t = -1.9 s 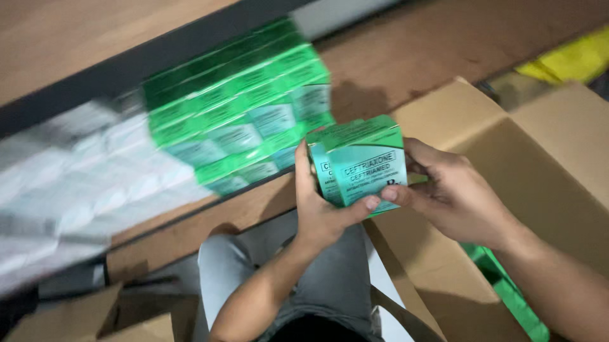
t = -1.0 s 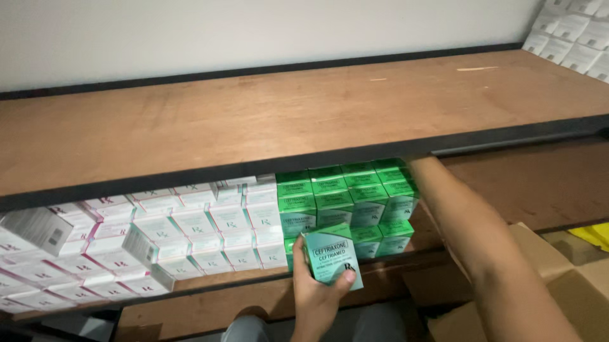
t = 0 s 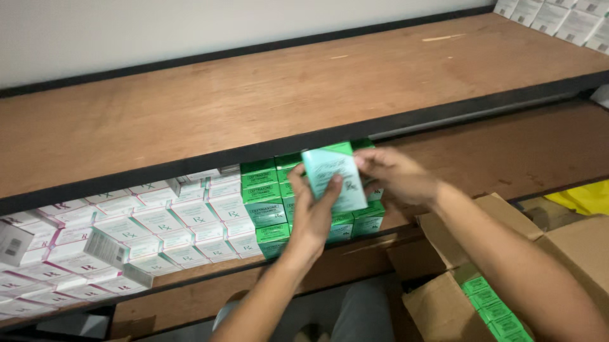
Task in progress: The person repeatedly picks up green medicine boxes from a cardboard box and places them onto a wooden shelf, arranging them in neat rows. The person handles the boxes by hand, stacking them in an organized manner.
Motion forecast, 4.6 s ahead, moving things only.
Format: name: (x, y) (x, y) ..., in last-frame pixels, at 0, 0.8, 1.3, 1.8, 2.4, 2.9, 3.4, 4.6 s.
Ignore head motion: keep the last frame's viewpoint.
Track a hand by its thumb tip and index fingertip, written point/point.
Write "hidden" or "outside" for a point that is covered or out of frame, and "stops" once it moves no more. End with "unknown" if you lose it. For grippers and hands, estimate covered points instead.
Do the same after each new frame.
green medicine box: hidden hidden hidden hidden outside outside outside (443, 272)
green medicine box: hidden hidden hidden hidden outside outside outside (419, 296)
left hand: (337, 177)/(314, 164) (359, 216)/(346, 195) (358, 223)/(352, 213) (499, 340)/(499, 322) outside outside outside (433, 314)/(406, 268)
right hand: (356, 164)/(338, 166) (364, 94)/(367, 93) (378, 103)/(383, 102) (526, 320)/(525, 304) outside outside outside (458, 303)/(458, 253)

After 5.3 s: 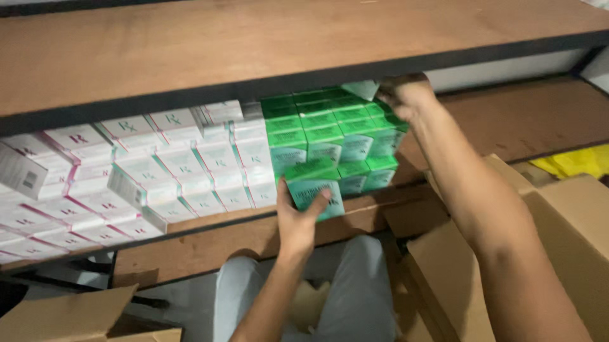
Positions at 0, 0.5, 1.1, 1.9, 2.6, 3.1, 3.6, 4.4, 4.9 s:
green medicine box: (314, 188) (316, 175) (368, 135) hidden hidden hidden hidden hidden hidden
green medicine box: hidden hidden hidden hidden hidden outside (485, 339) (553, 308) (494, 231)
green medicine box: hidden hidden hidden hidden hidden (486, 334) (478, 327) (525, 289) (448, 205)
left hand: (328, 192)/(305, 169) (329, 182)/(308, 159) (366, 158)/(331, 127) (391, 206)/(355, 152) (483, 215)/(482, 206) (508, 272)/(513, 255) (514, 275)/(519, 254) (523, 254)/(512, 232) (441, 189)/(461, 197)
right hand: (382, 73)/(382, 59) (356, 55)/(355, 46) (387, 147)/(380, 129) (386, 60)/(388, 52) (514, 238)/(509, 215) outside/(499, 323) outside/(480, 325) (544, 331)/(555, 282) (504, 238)/(528, 206)

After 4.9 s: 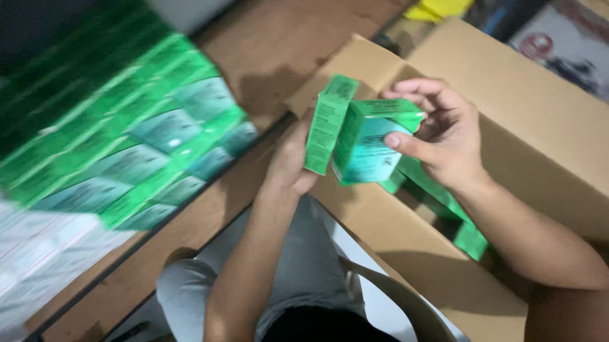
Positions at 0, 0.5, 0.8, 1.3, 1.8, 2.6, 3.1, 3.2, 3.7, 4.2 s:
green medicine box: (376, 141) (278, 135) (229, 155) (85, 46) hidden hidden hidden hidden hidden hidden
green medicine box: (330, 123) (219, 141) (168, 187) (87, 235) (93, 237) (107, 69) hidden hidden hidden hidden
left hand: (316, 109)/(342, 105) (216, 132)/(199, 118) (157, 173)/(157, 153) (61, 229)/(69, 207) (71, 228)/(74, 205) (100, 163)/outside (134, 182)/outside (132, 184)/outside (263, 164)/(224, 126) (369, 136)/(372, 126)
right hand: (389, 141)/(401, 91) (292, 119)/(297, 76) (234, 122)/(226, 112) (117, 3)/outside outside (133, 85)/(131, 61) outside outside (263, 52)/(248, 15) (415, 171)/(414, 159)

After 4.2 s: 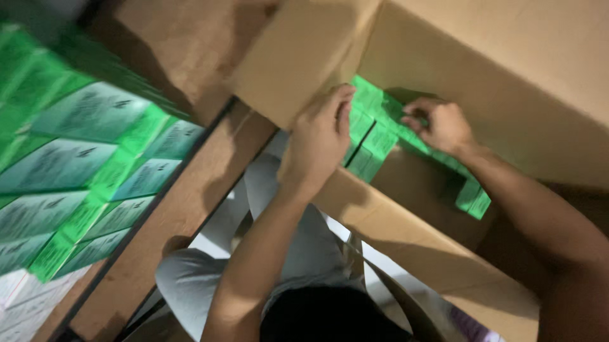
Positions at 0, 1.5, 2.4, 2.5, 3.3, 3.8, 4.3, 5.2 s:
green medicine box: hidden (51, 210) outside outside outside outside hidden hidden
left hand: (347, 102)/(350, 87) (135, 228)/(27, 182) (33, 248)/outside (34, 246)/outside outside outside (3, 252)/outside outside
right hand: (409, 121)/(407, 106) (136, 213)/(70, 135) outside outside outside outside outside outside

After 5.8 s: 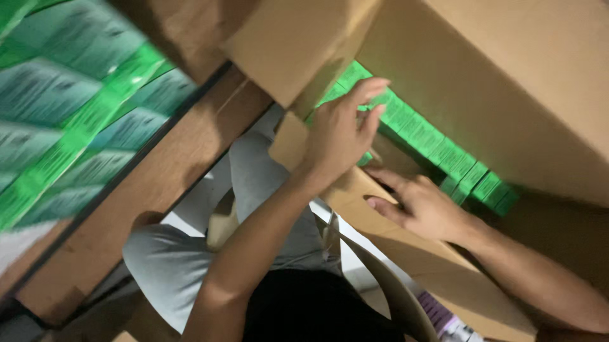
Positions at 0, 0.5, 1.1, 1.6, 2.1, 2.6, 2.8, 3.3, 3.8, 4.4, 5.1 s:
green medicine box: hidden (369, 143) (366, 168) (484, 166) (103, 217) outside outside outside hidden hidden hidden
green medicine box: hidden (373, 105) (368, 142) (483, 153) outside outside outside outside outside outside hidden
left hand: (381, 105)/(384, 80) (366, 101)/(361, 73) (368, 96)/(354, 67) (389, 177)/(370, 67) outside outside outside outside outside outside (110, 164)/outside
right hand: (372, 200)/(367, 166) (404, 140)/(381, 147) (384, 163)/(368, 144) (498, 163)/(456, 116) (118, 203)/outside outside outside outside outside outside outside

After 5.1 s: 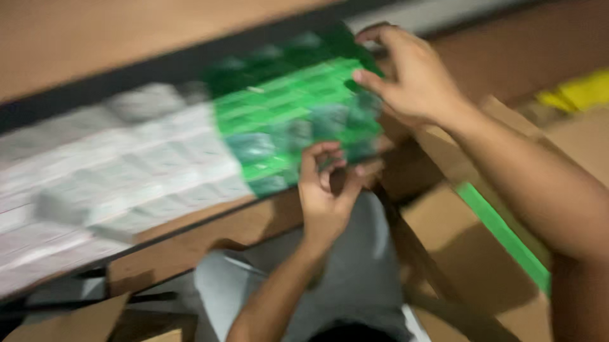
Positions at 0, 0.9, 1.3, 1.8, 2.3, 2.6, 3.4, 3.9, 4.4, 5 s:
green medicine box: hidden (510, 271) (508, 273) (521, 268) (574, 246) (332, 200) (326, 39) (287, 40) stops
green medicine box: hidden (498, 259) (497, 263) (507, 259) (512, 233) (290, 188) (244, 193) (248, 186) (214, 87) (209, 77)
left hand: (362, 169)/(337, 145) (516, 222)/(519, 208) (517, 219)/(519, 205) (522, 216)/(524, 200) (519, 279)/(493, 202) (356, 225)/(291, 166) (258, 188)/(221, 174) (249, 189)/(222, 168) (244, 183)/(171, 167) (281, 174)/(216, 148)
right hand: (363, 77)/(377, 49) (498, 280)/(500, 258) (490, 292)/(514, 262) (519, 274)/(530, 241) (554, 330)/outside (375, 211)/(354, 170) (351, 34)/outside (331, 27)/outside (221, 86)/(230, 60) (207, 72)/(215, 49)

